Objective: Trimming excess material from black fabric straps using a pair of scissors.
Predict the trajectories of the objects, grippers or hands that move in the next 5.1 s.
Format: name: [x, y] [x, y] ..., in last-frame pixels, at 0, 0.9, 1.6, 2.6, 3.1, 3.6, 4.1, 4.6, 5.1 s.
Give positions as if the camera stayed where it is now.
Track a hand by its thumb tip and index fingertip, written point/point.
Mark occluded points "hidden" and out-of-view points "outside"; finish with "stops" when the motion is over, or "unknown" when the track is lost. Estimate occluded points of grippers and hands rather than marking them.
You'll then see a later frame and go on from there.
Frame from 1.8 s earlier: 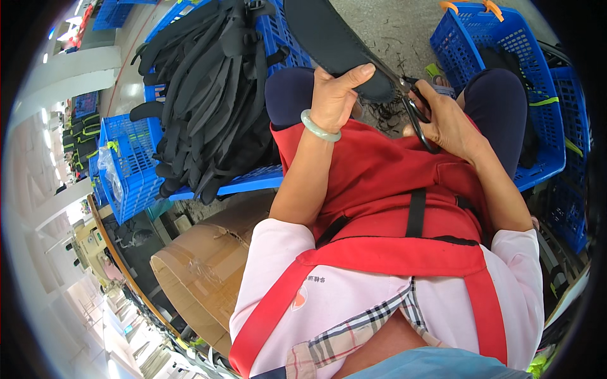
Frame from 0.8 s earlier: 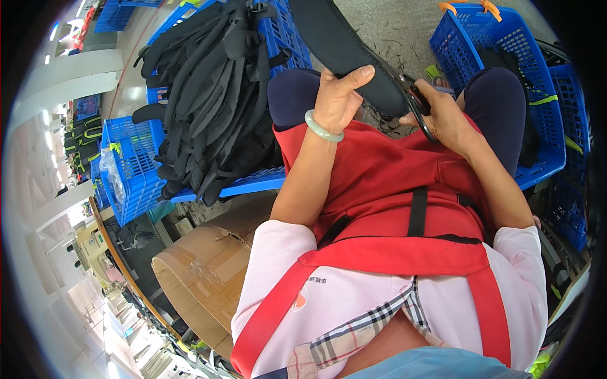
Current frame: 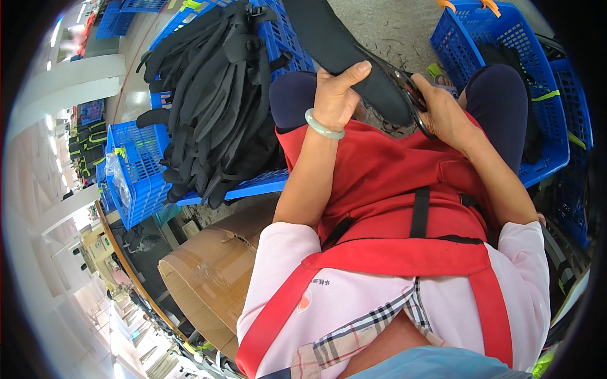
black-handled metal scissors: [404, 86] [414, 93] [406, 86] [402, 81] [401, 82] [404, 84] [406, 78] [410, 83] [407, 83]
black padded fabric strap: [321, 30] [314, 32] [320, 35] [326, 34] [326, 38] [331, 42] [336, 39] [333, 51] [337, 54]
left hand: [365, 66]/[356, 53] [352, 60]/[341, 47] [360, 66]/[350, 51] [357, 60]/[351, 50] [357, 62]/[349, 50] [362, 69]/[354, 54] [360, 65]/[360, 56] [357, 70]/[348, 55] [364, 75]/[356, 61]
right hand: [408, 106]/[413, 89] [417, 125]/[420, 97] [414, 123]/[421, 97] [403, 113]/[412, 85] [408, 122]/[415, 91] [406, 107]/[412, 89] [409, 101]/[417, 87] [417, 107]/[422, 89] [413, 111]/[415, 86]

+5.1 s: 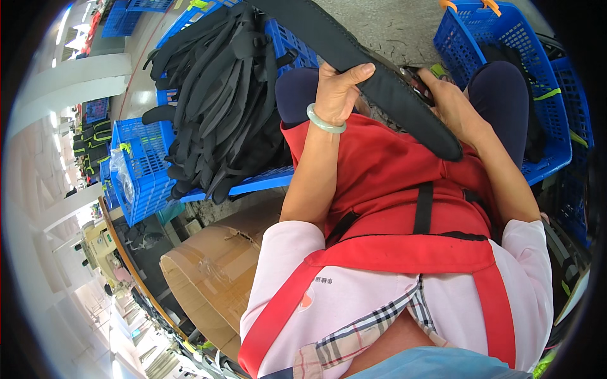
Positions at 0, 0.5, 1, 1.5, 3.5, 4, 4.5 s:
black padded fabric strap: [341, 49] [342, 54] [351, 59] [347, 54] [367, 70] [369, 76] [375, 81]
left hand: [367, 70]/[360, 56] [368, 71]/[358, 59] [353, 60]/[346, 48] [361, 64]/[351, 55] [364, 70]/[357, 59] [357, 61]/[351, 49] [363, 68]/[356, 57]

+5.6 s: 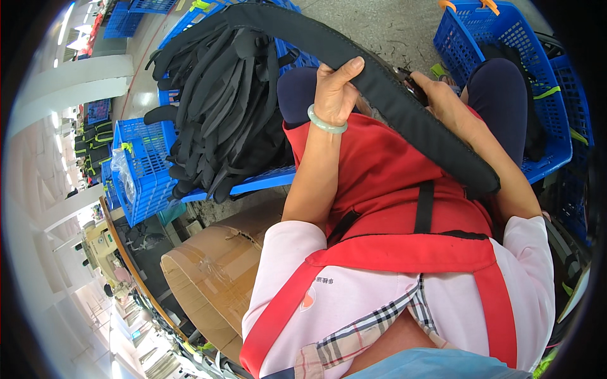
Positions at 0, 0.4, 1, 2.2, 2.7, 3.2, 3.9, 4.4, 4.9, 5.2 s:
black-handled metal scissors: [406, 80] [404, 79] [407, 81] [401, 80] [401, 72] [406, 84] [445, 58] [557, 93] [518, 100] [494, 76]
black padded fabric strap: [375, 81] [373, 82] [377, 84] [377, 88] [374, 89] [384, 94] [427, 72] [541, 75] [519, 82] hidden
left hand: [360, 63]/[351, 53] [360, 63]/[351, 53] [360, 66]/[356, 56] [357, 64]/[354, 53] [352, 61]/[349, 50] [359, 60]/[354, 49] [362, 57]/[366, 43] [390, 73]/[393, 61] [396, 86]/[399, 74] [387, 82]/[390, 74]
right hand: [408, 107]/[410, 85] [413, 112]/[415, 85] [410, 108]/[417, 91] [401, 102]/[408, 88] [409, 101]/[412, 77] [399, 97]/[403, 91] [440, 79]/[445, 74] [544, 74]/[544, 77] [512, 90]/[507, 102] [492, 78]/[485, 83]

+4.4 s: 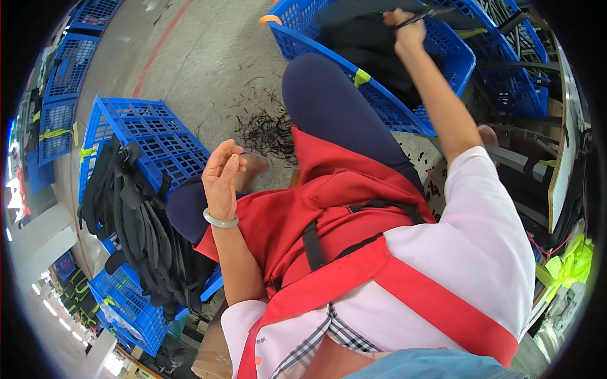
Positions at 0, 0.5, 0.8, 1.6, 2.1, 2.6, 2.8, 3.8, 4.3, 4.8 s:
black-handled metal scissors: [417, 17] [381, 58] [340, 59] [249, 84] [237, 81] [197, 125] [206, 128] [251, 161] [248, 165] [245, 165]
black padded fabric strap: [389, 14] [372, 39] hidden hidden hidden hidden hidden hidden hidden hidden
black padded fabric strap: hidden hidden hidden [127, 218] [105, 217] [134, 164] [134, 174] [152, 183] stops
left hand: [234, 157]/[231, 141] [248, 160]/[245, 145] [238, 164]/[237, 153] [128, 200]/[132, 191] [121, 214]/[120, 210] [204, 175]/[192, 163] [200, 168]/[187, 159] [199, 179]/[186, 176] [204, 182]/[192, 177] [204, 184]/[192, 180]
right hand: [392, 10]/[394, 13] [368, 55]/[372, 67] [338, 64]/[337, 72] [262, 96]/[261, 89] [236, 101]/[244, 96] [206, 167]/[216, 151] [215, 166]/[223, 151] [269, 196]/[269, 160] [262, 198]/[264, 160] [254, 195]/[263, 163]

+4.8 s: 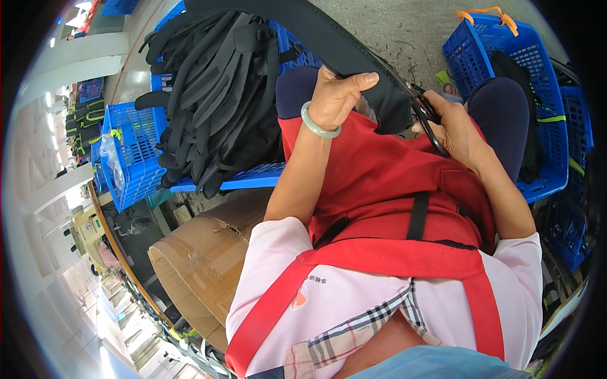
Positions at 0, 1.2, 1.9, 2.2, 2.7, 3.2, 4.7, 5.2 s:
black padded fabric strap: [318, 34] [315, 28] [309, 31] [311, 31] [313, 32] [315, 33] [328, 45] [331, 41]
left hand: [370, 80]/[367, 66] [369, 71]/[361, 60] [357, 66]/[352, 59] [361, 68]/[355, 59] [360, 66]/[355, 59] [361, 67]/[357, 60] [369, 75]/[363, 63] [362, 65]/[357, 54]
right hand: [408, 130]/[424, 112] [416, 137]/[423, 96] [401, 136]/[415, 109] [403, 129]/[419, 113] [403, 123]/[416, 106] [401, 128]/[416, 107] [404, 115]/[423, 106] [401, 121]/[418, 100]

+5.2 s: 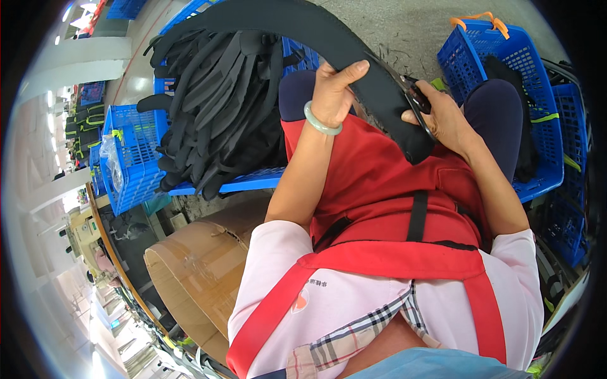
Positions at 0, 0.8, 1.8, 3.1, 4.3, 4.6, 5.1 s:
black-handled metal scissors: [410, 94] [407, 97] [404, 92] [399, 89] [402, 97] [400, 93] [397, 84]
right hand: [399, 118]/[415, 100] [396, 120]/[414, 107] [397, 123]/[409, 97] [392, 123]/[401, 96] [393, 128]/[404, 106] [393, 113]/[403, 104] [386, 106]/[399, 92]

